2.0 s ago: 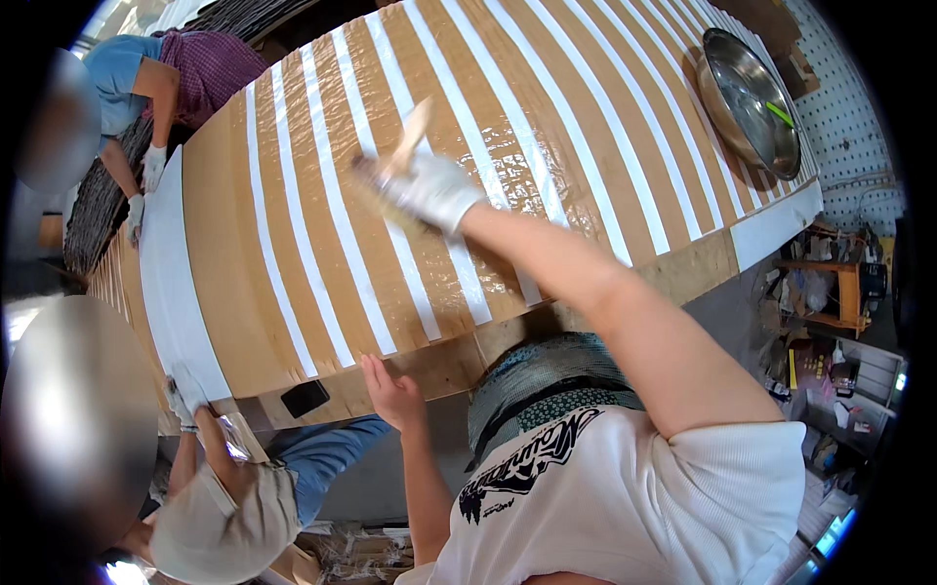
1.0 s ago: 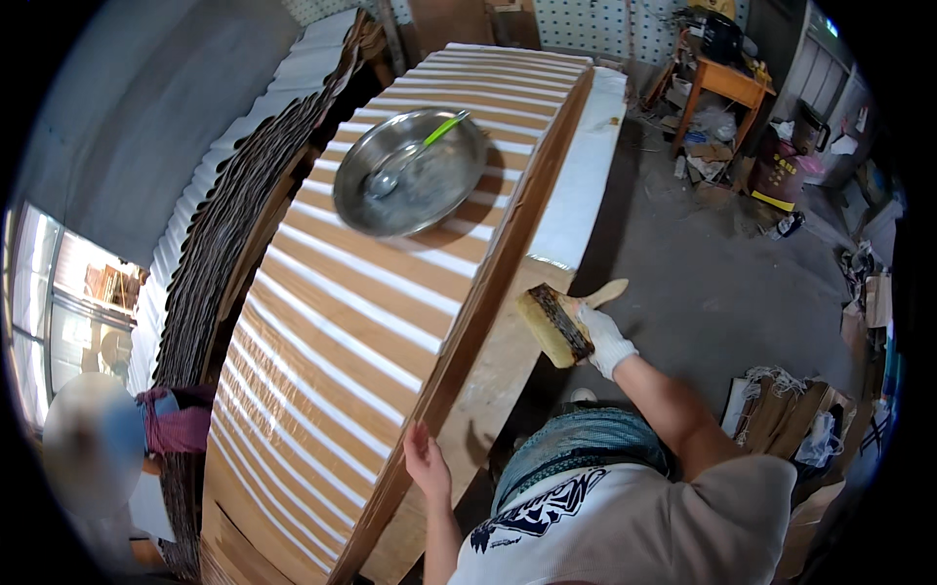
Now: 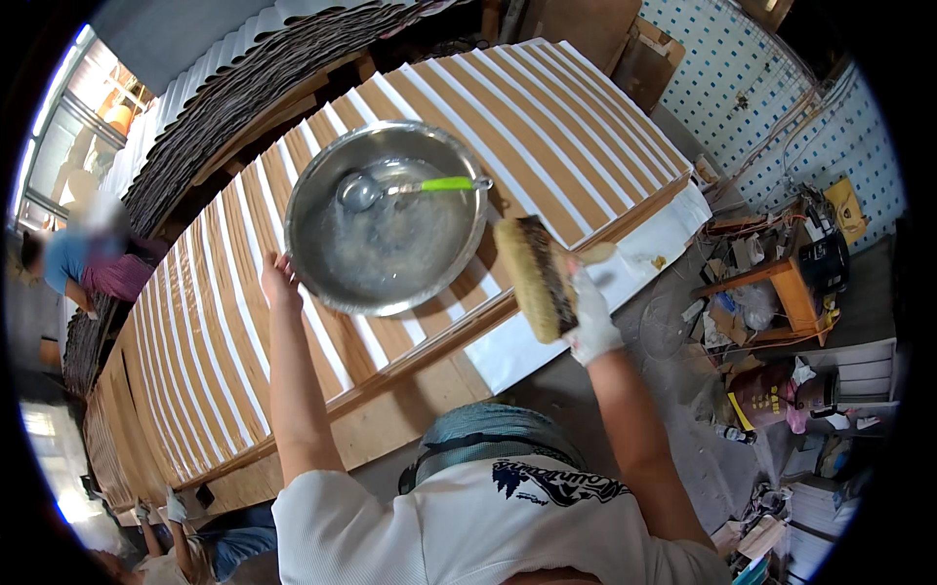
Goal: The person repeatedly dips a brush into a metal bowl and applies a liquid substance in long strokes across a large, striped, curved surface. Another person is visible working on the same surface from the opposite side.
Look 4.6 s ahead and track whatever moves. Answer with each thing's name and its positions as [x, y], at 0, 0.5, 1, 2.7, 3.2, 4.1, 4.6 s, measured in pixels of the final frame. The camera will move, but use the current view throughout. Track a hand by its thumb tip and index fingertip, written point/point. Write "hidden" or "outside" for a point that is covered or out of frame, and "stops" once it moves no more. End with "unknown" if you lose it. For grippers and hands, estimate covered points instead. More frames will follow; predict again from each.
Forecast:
wide wooden-handled brush: [539, 275] [466, 197] [543, 121] [545, 133] [354, 198] [235, 359] [225, 340]
steel bowl with green-handled ladle: [387, 218] [392, 210] [482, 163] [496, 149] stops
left hand: [260, 254]/[271, 253] [251, 275]/[262, 264] [357, 258]/[362, 251] [463, 527]/[496, 526] [428, 548]/[437, 547] [287, 472]/[269, 455] [283, 457]/[275, 436]
right hand: [570, 263]/[546, 262] [494, 176]/[476, 182] [567, 104]/[550, 112] [556, 117]/[555, 129] [371, 172]/[368, 184] [236, 358]/[239, 344] [231, 334]/[233, 323]

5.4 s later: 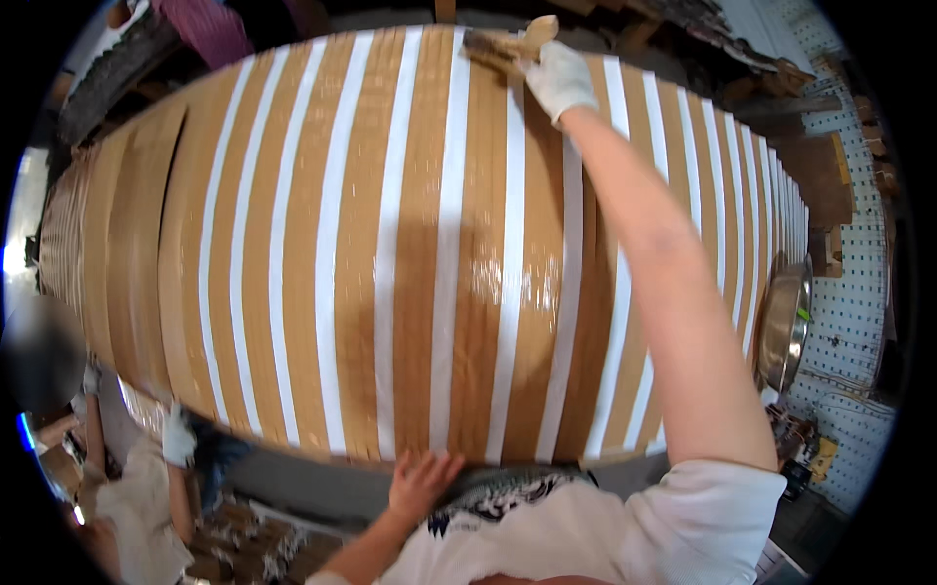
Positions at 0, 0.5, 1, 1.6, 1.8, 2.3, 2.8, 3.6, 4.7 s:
wide wooden-handled brush: [501, 50] [506, 433] [483, 453] [499, 399] [543, 368] [559, 410] [577, 170] [565, 307] [573, 430]
left hand: [440, 476]/[461, 459] [440, 466]/[462, 445] [444, 469]/[464, 448] [401, 438]/[382, 424] [422, 434]/[389, 433] [456, 439]/[408, 443] [452, 450]/[391, 448] [451, 446]/[381, 443] [457, 431]/[407, 434]
right hand: [520, 67]/[533, 52] [528, 421]/[514, 411] [499, 446]/[485, 432] [524, 410]/[515, 393] [561, 380]/[552, 361] [578, 412]/[573, 395] [599, 180]/[615, 166] [606, 302]/[587, 285] [592, 433]/[592, 416]

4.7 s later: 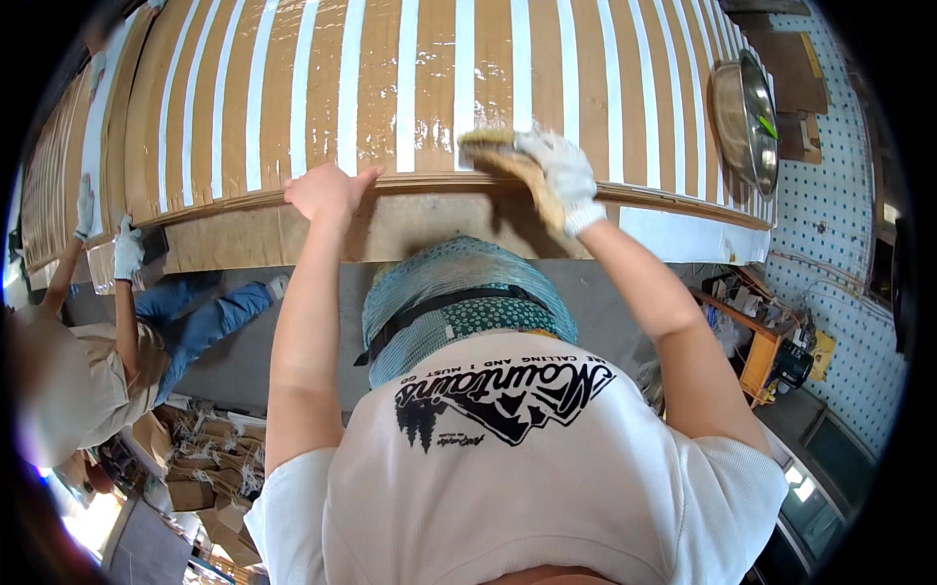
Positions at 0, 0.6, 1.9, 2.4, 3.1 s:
wide wooden-handled brush: [502, 155] [457, 172] outside outside outside
left hand: [378, 176]/[330, 193] [377, 178]/[329, 194] [383, 215]/[314, 222] [390, 213]/[327, 220] [397, 201]/[326, 212]
right hand: [524, 155]/[520, 140] [480, 157]/[483, 144] outside outside outside

